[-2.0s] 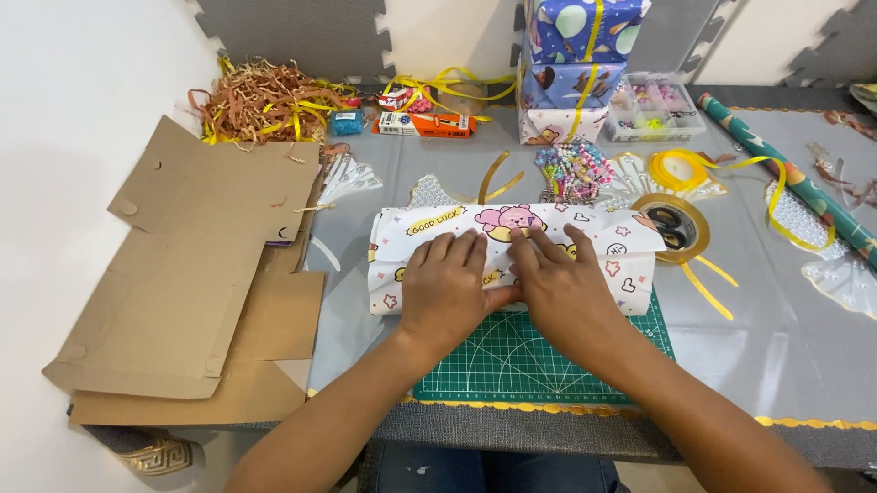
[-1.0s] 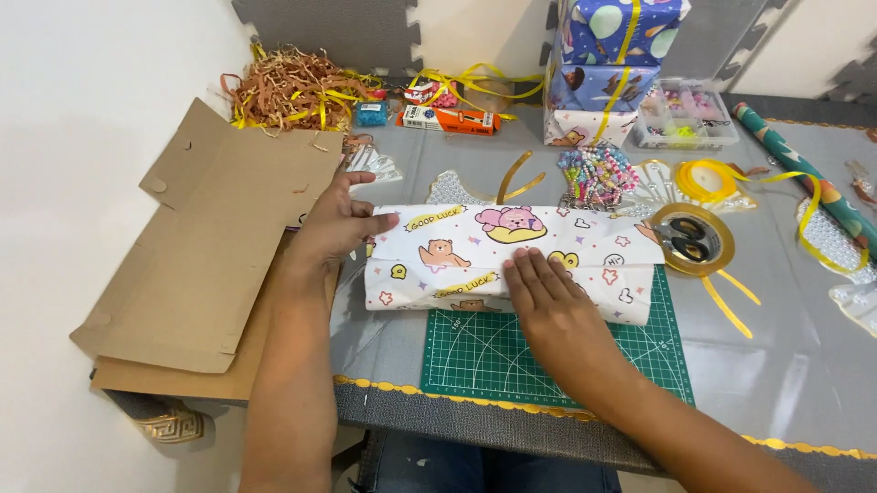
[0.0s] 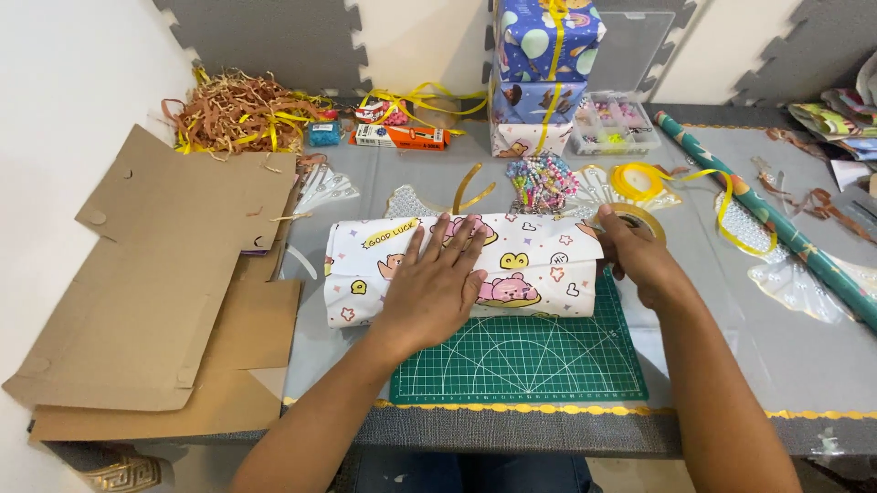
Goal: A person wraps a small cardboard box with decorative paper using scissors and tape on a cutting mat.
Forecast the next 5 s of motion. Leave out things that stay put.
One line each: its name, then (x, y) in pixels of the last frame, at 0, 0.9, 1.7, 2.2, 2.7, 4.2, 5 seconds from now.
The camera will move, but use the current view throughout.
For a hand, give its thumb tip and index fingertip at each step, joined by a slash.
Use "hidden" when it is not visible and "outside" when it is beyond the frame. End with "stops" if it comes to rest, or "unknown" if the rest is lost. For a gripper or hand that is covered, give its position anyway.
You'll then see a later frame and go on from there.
left hand: (483, 270)/(483, 235) (482, 271)/(483, 236) (382, 274)/(317, 233) (367, 320)/(367, 296) (340, 267)/(356, 271) (465, 278)/(463, 260) (467, 260)/(457, 260)
right hand: (604, 205)/(588, 248) (530, 242)/(520, 219) (468, 294)/(457, 268) (466, 294)/(456, 270) (465, 294)/(456, 269) (474, 295)/(470, 280) (510, 270)/(504, 262)

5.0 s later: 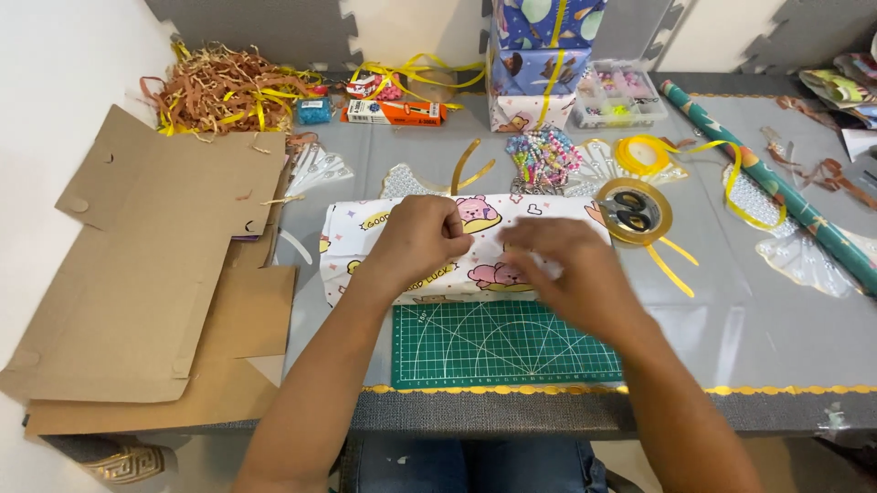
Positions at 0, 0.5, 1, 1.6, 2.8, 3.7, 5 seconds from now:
roll of clear tape: (633, 211) (633, 211) (637, 213) (646, 204) (505, 204) (506, 211) (516, 238)
black-handled scissors: (623, 207) (621, 206) (667, 180) (665, 193) (599, 176) (592, 177) (583, 181)
left hand: (466, 243)/(456, 243) (464, 244)/(475, 240) (460, 243)/(473, 236) (465, 243)/(479, 238) (442, 202)/(456, 194) (449, 218)/(450, 189) (459, 229)/(466, 220)
right hand: (512, 253)/(505, 245) (636, 220)/(631, 205) (660, 207)/(680, 189) (637, 223)/(665, 184) (552, 195)/(577, 174) (547, 191)/(572, 173) (535, 201)/(557, 178)

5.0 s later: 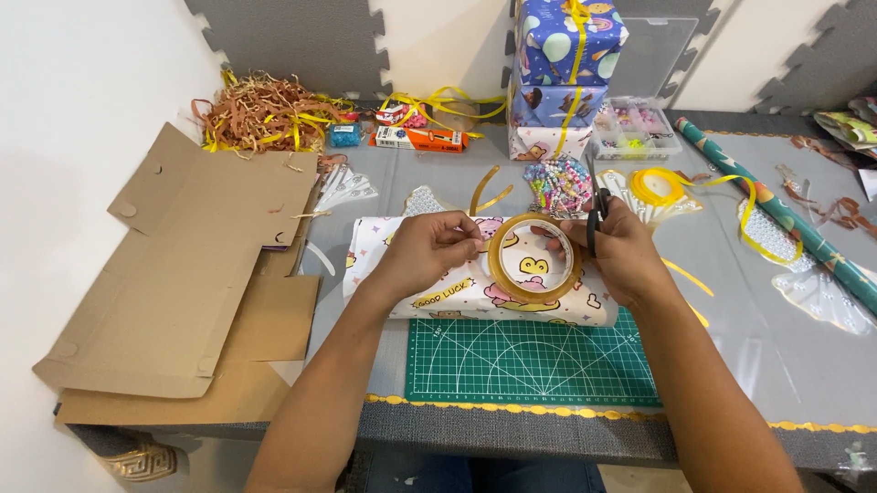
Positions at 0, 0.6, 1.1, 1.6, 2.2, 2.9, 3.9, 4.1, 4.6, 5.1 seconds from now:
roll of clear tape: (532, 259) (527, 267) (523, 254) (527, 228) (531, 236) (520, 238) hidden hidden hidden (520, 240)
black-handled scissors: (598, 210) (604, 205) (541, 273) (564, 240) (561, 233) (510, 239) (485, 248) (482, 248) (483, 248) (507, 231)
right hand: (551, 226)/(573, 205) (577, 229)/(613, 203) (533, 307)/(551, 262) (565, 267)/(577, 225) (562, 272)/(571, 215) (561, 235)/(541, 201) (524, 230)/(513, 207) (524, 228)/(511, 207) (533, 223)/(514, 206) (555, 253)/(546, 187)

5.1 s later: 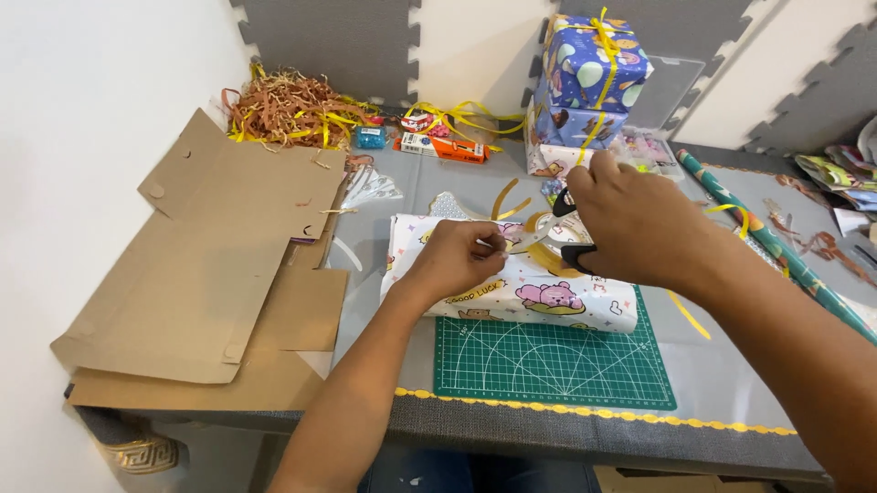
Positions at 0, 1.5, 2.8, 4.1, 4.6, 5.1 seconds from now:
box in white cartoon wrapping paper: (510, 271) (515, 271) (519, 268) (522, 257) stops
roll of clear tape: (555, 244) (710, 259) stops
black-handled scissors: (550, 233) (684, 305) (669, 274) stops
left hand: (501, 262)/(505, 252) (506, 257)/(507, 256) (522, 260)/(523, 252) (519, 249)/(523, 247) (522, 256)/(528, 253) (536, 301)/(532, 241)
right hand: (588, 257)/(584, 197) (685, 327)/(723, 336) (528, 307)/(531, 261) (537, 264)/(535, 250) (535, 258)/(533, 253) (568, 252)/(563, 247)

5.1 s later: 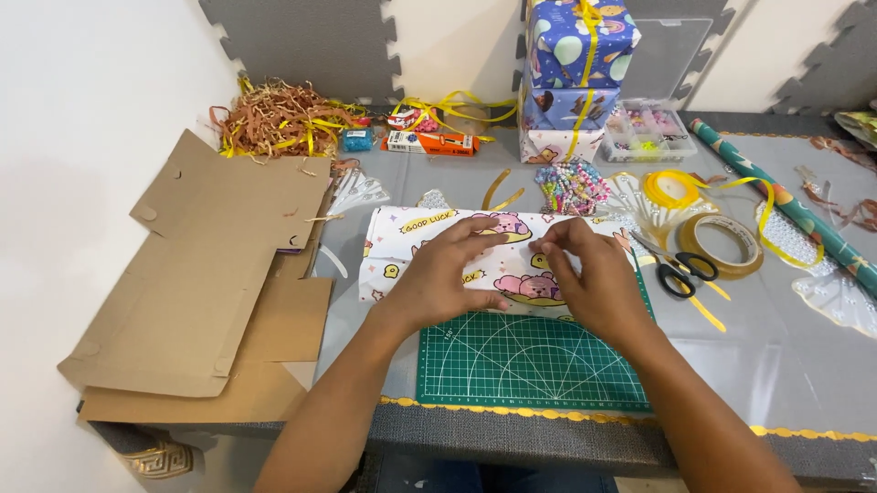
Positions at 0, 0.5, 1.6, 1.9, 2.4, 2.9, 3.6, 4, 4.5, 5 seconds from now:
left hand: (510, 306)/(506, 241) (512, 310)/(493, 254) (515, 320)/(506, 273) (520, 322)/(502, 282) (520, 330)/(500, 280) (516, 316)/(497, 285) (513, 312)/(500, 287) stops
right hand: (547, 249)/(542, 244) (532, 266)/(526, 259) (531, 276)/(528, 271) (535, 273)/(531, 268) (529, 280)/(526, 272) (534, 273)/(530, 266) (529, 278)/(526, 270) (531, 273)/(528, 263) (526, 278)/(524, 270) (522, 278)/(524, 275)

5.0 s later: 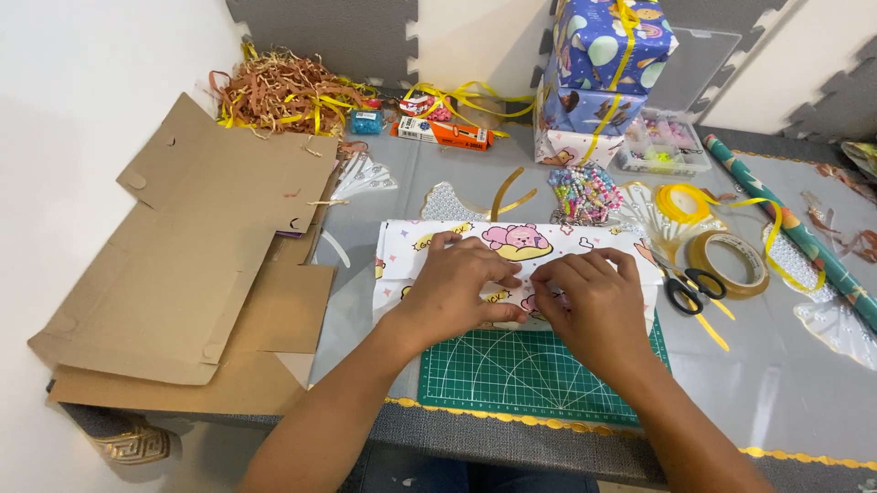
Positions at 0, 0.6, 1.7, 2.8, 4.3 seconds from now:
box in white cartoon wrapping paper: (515, 275) (515, 274) (514, 274) (498, 266) (496, 277)
left hand: (526, 315)/(515, 287) (524, 314)/(516, 287) (526, 314)/(516, 286) (465, 256)/(490, 258) (508, 319)/(481, 228)
right hand: (537, 284)/(539, 281) (539, 286)/(537, 280) (559, 294)/(530, 295) (576, 257)/(566, 236) (509, 322)/(503, 263)

